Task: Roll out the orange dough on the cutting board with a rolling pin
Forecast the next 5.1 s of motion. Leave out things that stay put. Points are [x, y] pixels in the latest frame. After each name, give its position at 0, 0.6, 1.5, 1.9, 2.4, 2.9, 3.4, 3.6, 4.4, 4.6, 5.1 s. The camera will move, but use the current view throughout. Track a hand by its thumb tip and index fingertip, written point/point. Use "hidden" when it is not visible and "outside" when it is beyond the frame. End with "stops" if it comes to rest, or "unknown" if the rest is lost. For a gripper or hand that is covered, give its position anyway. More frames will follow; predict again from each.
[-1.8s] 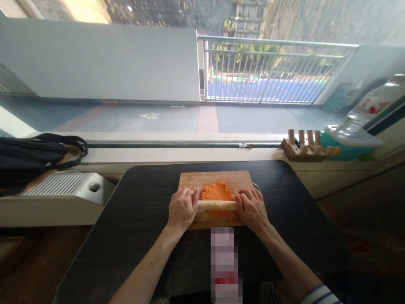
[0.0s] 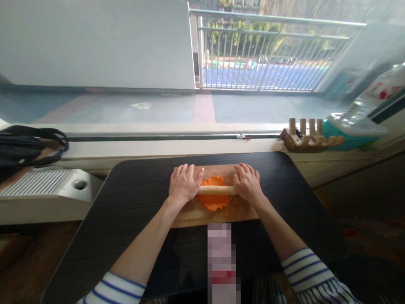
wooden rolling pin: [216, 190] [217, 187] [217, 185] [215, 178] [214, 175] [215, 175] [217, 182] [219, 186] [218, 203] [219, 199] [220, 189]
left hand: [202, 172]/[193, 167] [202, 165]/[194, 162] [200, 160]/[194, 163] [199, 153]/[195, 156] [199, 150]/[195, 152] [201, 153]/[198, 157] [202, 166]/[198, 168] [205, 174]/[199, 170] [208, 208]/[200, 187] [208, 198]/[199, 181] [210, 175]/[200, 164]
right hand: [237, 174]/[234, 168] [237, 169]/[234, 163] [237, 166]/[234, 163] [236, 155]/[233, 153] [234, 149]/[232, 149] [231, 149]/[229, 149] [234, 160]/[231, 160] [235, 167]/[232, 166] [239, 199]/[235, 188] [238, 191]/[235, 182] [238, 174]/[233, 166]

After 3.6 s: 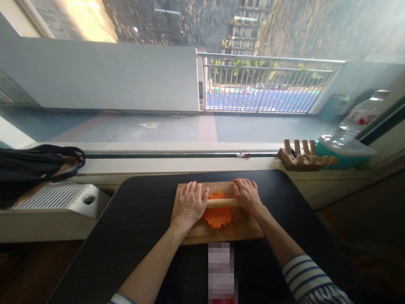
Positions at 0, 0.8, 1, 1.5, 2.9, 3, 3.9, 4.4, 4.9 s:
wooden rolling pin: [220, 203] [219, 219] [220, 216] [221, 206] [220, 212] [221, 206] [217, 209] [218, 207] [219, 202]
left hand: [207, 191]/[202, 186] [209, 225]/[202, 203] [209, 214]/[201, 197] [212, 191]/[203, 180] [208, 200]/[206, 188] [208, 192]/[206, 183] [206, 193]/[205, 183] [207, 191]/[205, 183] [208, 184]/[206, 179]
right hand: [235, 184]/[232, 182] [239, 216]/[235, 205] [239, 208]/[236, 199] [238, 191]/[234, 183] [234, 206]/[231, 196] [234, 197]/[232, 189] [230, 204]/[228, 195] [231, 201]/[228, 193] [231, 193]/[228, 187]

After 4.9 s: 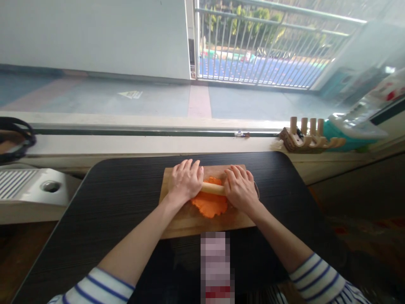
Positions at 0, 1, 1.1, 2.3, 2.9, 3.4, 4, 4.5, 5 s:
wooden rolling pin: [213, 188] [213, 183] [213, 186] [212, 181] [212, 177] [212, 174] [212, 182] [211, 178] [212, 174]
left hand: [201, 169]/[198, 162] [202, 162]/[198, 160] [202, 165]/[198, 162] [200, 160]/[197, 159] [201, 154]/[196, 156] [200, 151]/[195, 154] [200, 162]/[196, 160] [198, 157]/[195, 159] [198, 154]/[194, 157]
right hand: [228, 179]/[225, 172] [228, 170]/[225, 163] [227, 175]/[224, 169] [226, 169]/[224, 163] [227, 160]/[225, 156] [226, 156]/[224, 153] [225, 169]/[222, 166] [224, 163]/[222, 161] [224, 156]/[222, 155]

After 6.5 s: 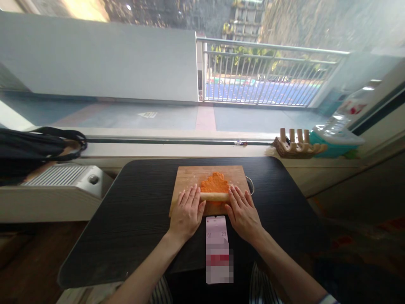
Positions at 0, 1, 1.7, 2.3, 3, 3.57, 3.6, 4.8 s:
wooden rolling pin: [215, 197] [215, 201] [213, 193] [212, 189] [212, 188] [211, 186] [211, 186] [210, 183]
left hand: [204, 202]/[201, 189] [199, 192]/[197, 185] [200, 181]/[197, 173] [199, 174]/[195, 169] [199, 173]/[195, 168] [199, 169]/[195, 165] [199, 168]/[195, 165] [200, 160]/[196, 161]
right hand: [227, 205]/[227, 190] [230, 209]/[227, 199] [225, 192]/[226, 180] [221, 182]/[224, 172] [220, 179]/[223, 170] [219, 176]/[222, 168] stops

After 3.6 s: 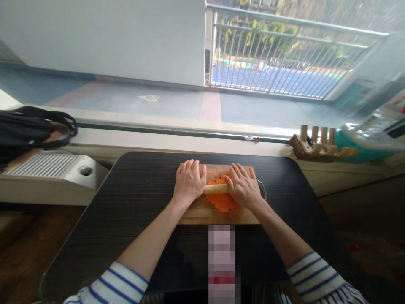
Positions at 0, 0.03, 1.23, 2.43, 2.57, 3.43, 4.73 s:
wooden rolling pin: [216, 189] [217, 189] [215, 185] [214, 187] [215, 190] [220, 201] [216, 191]
left hand: [204, 169]/[199, 163] [204, 168]/[199, 162] [205, 158]/[201, 157] [205, 162]/[201, 157] [203, 168]/[199, 162] [203, 208]/[201, 198] [202, 183]/[198, 170]
right hand: [227, 179]/[230, 168] [227, 178]/[230, 168] [225, 178]/[229, 167] [223, 185]/[228, 172] [225, 187]/[228, 174] [239, 205]/[237, 197] [229, 182]/[229, 173]

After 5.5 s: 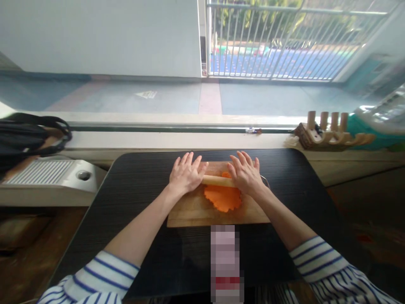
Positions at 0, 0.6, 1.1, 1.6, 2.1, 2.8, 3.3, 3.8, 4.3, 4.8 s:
wooden rolling pin: [217, 181] [214, 196] [217, 186] [219, 179] [217, 185] [217, 199] [228, 201] [228, 194] [228, 188] [228, 193]
left hand: [206, 165]/[200, 157] [201, 195]/[195, 176] [206, 171]/[200, 159] unknown
right hand: [229, 165]/[230, 157] [226, 197]/[228, 179] [226, 180]/[230, 166] [229, 167]/[232, 157] [224, 182]/[229, 167] [232, 205]/[232, 197] [245, 207]/[241, 195] [242, 187]/[241, 176] [242, 176]/[240, 169] [242, 186]/[241, 176]

